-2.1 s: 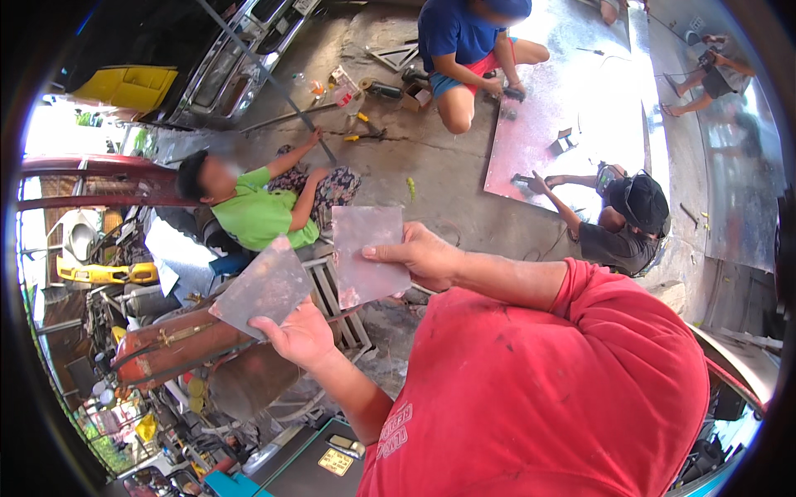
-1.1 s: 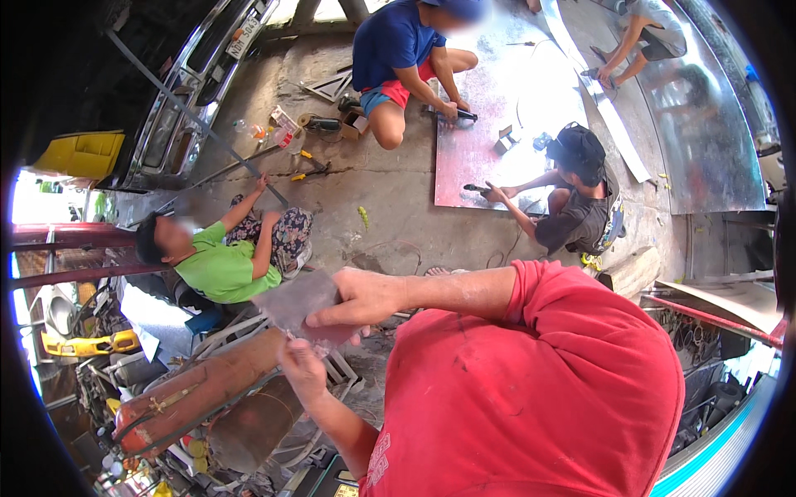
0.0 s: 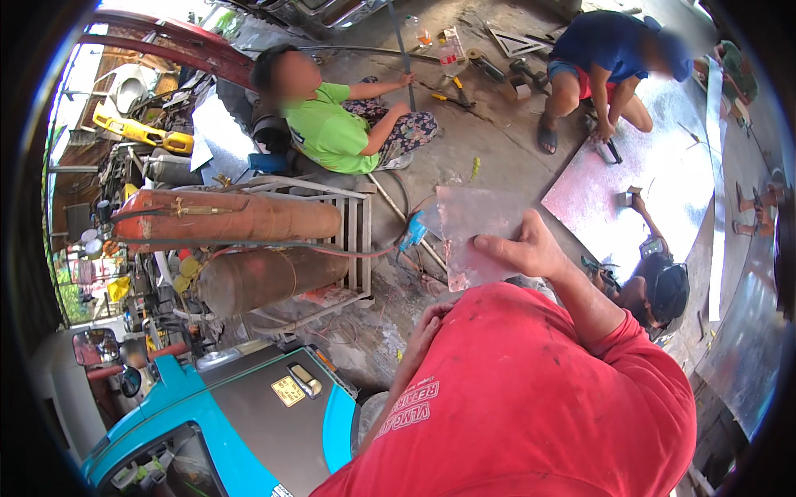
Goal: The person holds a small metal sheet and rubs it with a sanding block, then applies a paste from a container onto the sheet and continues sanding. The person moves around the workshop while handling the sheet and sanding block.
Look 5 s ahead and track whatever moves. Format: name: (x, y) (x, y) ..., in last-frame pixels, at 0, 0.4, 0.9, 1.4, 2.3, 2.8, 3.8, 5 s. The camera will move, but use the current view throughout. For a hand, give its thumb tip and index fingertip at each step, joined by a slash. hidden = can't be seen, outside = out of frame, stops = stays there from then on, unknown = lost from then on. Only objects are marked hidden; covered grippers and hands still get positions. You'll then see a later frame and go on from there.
larger metal sheet: (479, 234) (444, 244) (450, 254) (474, 242) (523, 224) (477, 206) (409, 261) (329, 173)
smaller metal sheet: hidden hidden hidden hidden (473, 282) (450, 220) (366, 295) (294, 235)
left hand: (451, 312)/(451, 318) (442, 325)/(445, 332) (421, 320)/(425, 328) (441, 298)/(444, 297) (453, 274)/(472, 261) (479, 230)/(473, 210) (356, 295)/(365, 284) (282, 221)/(281, 216)
right hand: (481, 241)/(474, 226) (453, 250)/(455, 249) (452, 259)/(458, 262) (475, 249)/(474, 252) (531, 215)/(519, 213) (471, 217)/(480, 156) (405, 241)/(398, 249) (311, 164)/(318, 163)

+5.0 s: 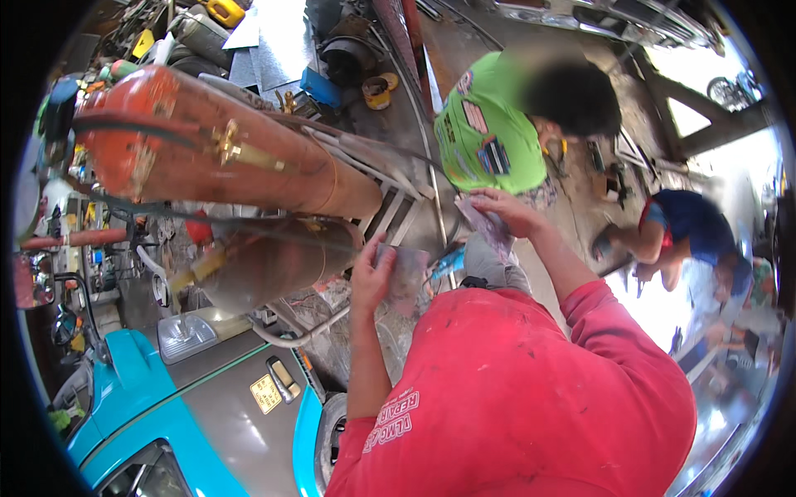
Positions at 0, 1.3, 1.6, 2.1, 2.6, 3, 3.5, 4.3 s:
larger metal sheet: (485, 225) (490, 77) (429, 35) (276, 1) (272, 31) (211, 51) (161, 113) (119, 159)
smaller metal sheet: (402, 277) (381, 172) (374, 123) (247, 54) (203, 93) (199, 106) (183, 135) (116, 169)
left hand: (392, 250)/(384, 233) (374, 140)/(374, 162) (356, 94)/(369, 108) (221, 66)/(213, 82) (181, 109)/(196, 98) (182, 114)/(193, 105) (171, 159)/(180, 149) (114, 170)/(116, 171)
right hand: (473, 201)/(468, 194) (476, 51)/(465, 60) (408, 17)/(400, 30) outside/(257, 10) (255, 39)/(264, 52) (198, 61)/(207, 71) (155, 119)/(157, 125) (110, 160)/(116, 170)

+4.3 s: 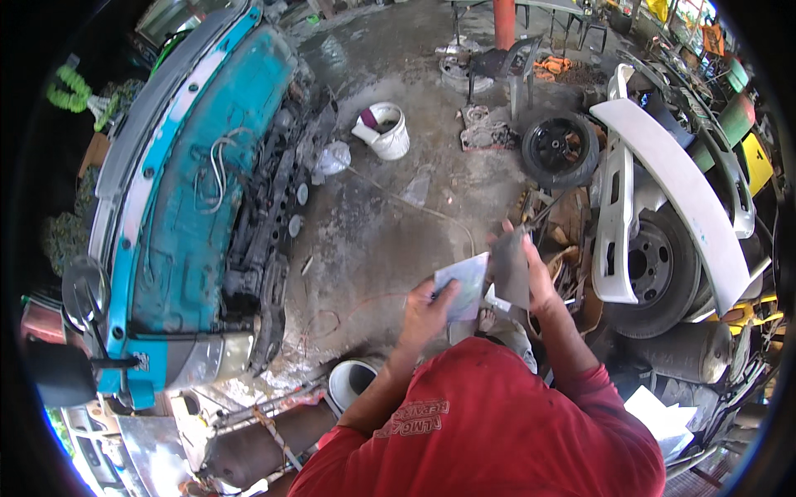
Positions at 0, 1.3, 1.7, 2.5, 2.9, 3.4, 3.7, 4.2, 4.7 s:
larger metal sheet: (510, 267) (417, 30) (390, 11) outside (383, 6) (385, 11) (369, 14) (343, 9) outside
smaller metal sheet: (460, 287) (406, 26) (375, 1) (383, 4) (373, 11) (379, 17) (363, 19) (337, 11) (328, 17)
left hand: (456, 282)/(457, 280) (410, 25)/(408, 28) (376, 0)/(376, 3) (370, 10)/(376, 16) (317, 49)/(307, 54) (306, 66)/(296, 72) (318, 73)/(311, 80) (325, 24)/(332, 28) (324, 14)/(329, 18)
right hand: (528, 233)/(502, 223) (418, 17)/(414, 27) (392, 4)/(390, 13) outside/(392, 1) (382, 1)/(384, 6) (384, 6)/(387, 12) (369, 10)/(371, 14) (343, 7)/(343, 11) outside/(348, 2)

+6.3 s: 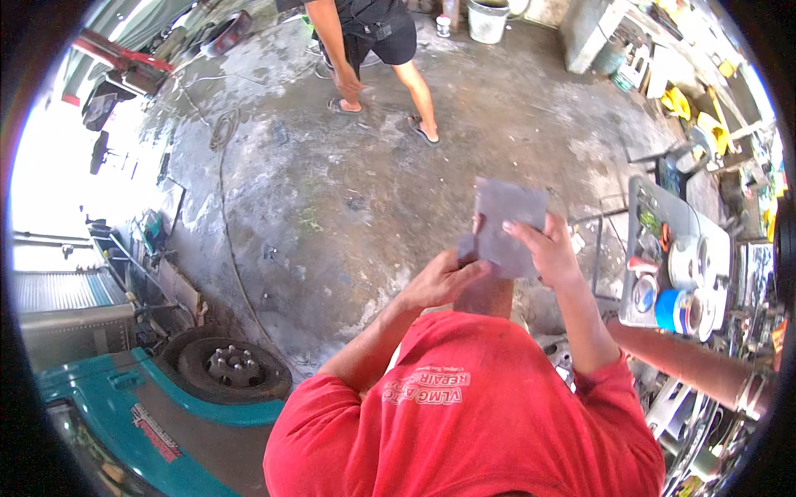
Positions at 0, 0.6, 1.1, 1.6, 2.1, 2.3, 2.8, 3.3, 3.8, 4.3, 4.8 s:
larger metal sheet: (510, 226) (584, 207) (588, 199) (644, 306) (660, 329) (672, 323) (671, 323) (670, 324) (668, 324) (643, 340) (700, 328)
smaller metal sheet: (483, 286) (529, 174) (541, 96) (631, 159) (720, 270) (703, 311) (700, 309) (696, 307) (693, 305) (696, 308) (738, 300)
left hand: (486, 272)/(488, 260) (519, 185)/(514, 182) (538, 77)/(532, 80) (624, 149)/(630, 142) (721, 266)/(721, 269) (705, 305)/(704, 309) (663, 296)/(661, 297) (670, 309)/(664, 311) (694, 306)/(695, 302) (699, 306)/(697, 311) (738, 288)/(741, 299)
right hand: (510, 232)/(508, 227) (593, 196)/(584, 188) (600, 203)/(589, 200) (645, 307)/(637, 307) (665, 333)/(657, 330) (677, 322)/(667, 325) (685, 314)/(672, 323) (684, 314)/(672, 321) (675, 327)/(666, 321) (643, 347)/(639, 340) (702, 342)/(699, 334)

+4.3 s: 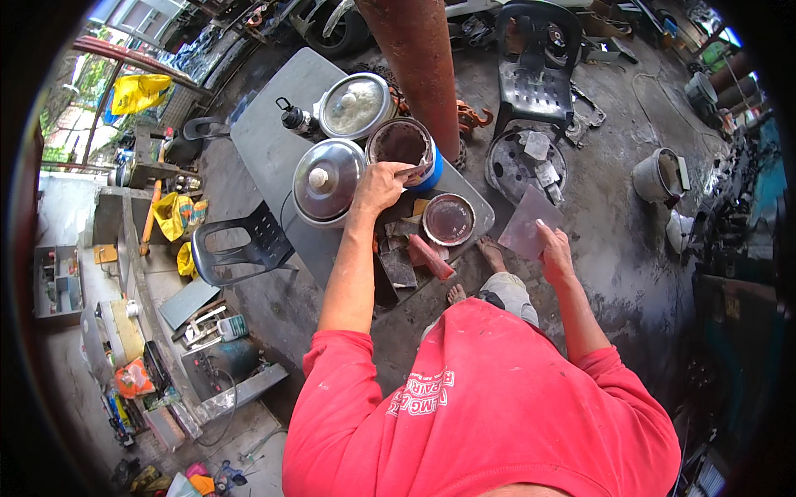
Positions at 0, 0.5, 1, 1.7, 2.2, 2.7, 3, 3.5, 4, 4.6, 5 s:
larger metal sheet: (531, 224) (492, 205) (545, 213) (617, 320) (578, 411) (585, 455) (586, 471) (576, 465) (582, 460) (579, 459) (568, 455)
smaller metal sheet: (413, 173) (394, 192) (468, 236) (623, 274) (613, 388) (622, 439) (621, 464) (611, 459) (616, 455) (614, 453) (606, 450)
red hardener tube: (430, 257) (430, 257) (430, 257) (435, 261) (446, 259) (562, 377) (576, 404) (563, 394) (560, 401) (535, 410) (545, 411)
left hand: (408, 172)/(413, 164) (380, 219)/(377, 181) (453, 255)/(467, 224) (433, 273)/(440, 258) (452, 271)/(450, 263) (554, 397)/(568, 397) (590, 419)/(592, 420) (566, 413)/(586, 416) (579, 415)/(586, 417) (552, 432)/(569, 430) (550, 431)/(554, 437)
right hand: (540, 220)/(535, 230) (513, 189)/(492, 190) (564, 196)/(543, 188) (632, 325)/(625, 312) (591, 418)/(592, 400) (596, 462)/(599, 447) (593, 482)/(598, 468) (582, 475)/(589, 461) (590, 471)/(595, 454) (587, 467)/(589, 453) (576, 463)/(577, 448)

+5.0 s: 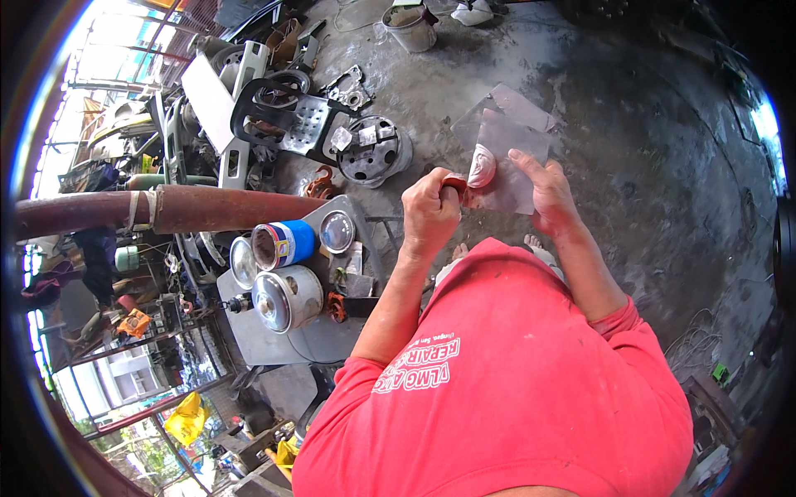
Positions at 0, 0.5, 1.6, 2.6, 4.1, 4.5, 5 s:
larger metal sheet: (507, 163) (501, 172) (495, 168) (455, 191) (449, 185) (441, 198) (460, 212)
smaller metal sheet: (507, 104) (508, 117) (497, 114) (430, 156) (433, 138) (415, 168) (431, 180)
red hardener tube: (454, 190) (455, 194) (450, 203) (389, 257) (418, 230) (381, 247) (360, 257)
left hand: (443, 187)/(458, 182) (444, 189)/(449, 192) (452, 204)/(453, 200) (386, 242)/(390, 238) (414, 227)/(408, 230) (383, 255)/(375, 233) (378, 262)/(358, 242)
right hand: (516, 150)/(507, 150) (511, 157)/(501, 161) (502, 154)/(492, 158) (460, 177)/(452, 178) (448, 174)/(449, 177) (443, 183)/(436, 182) (459, 196)/(452, 195)

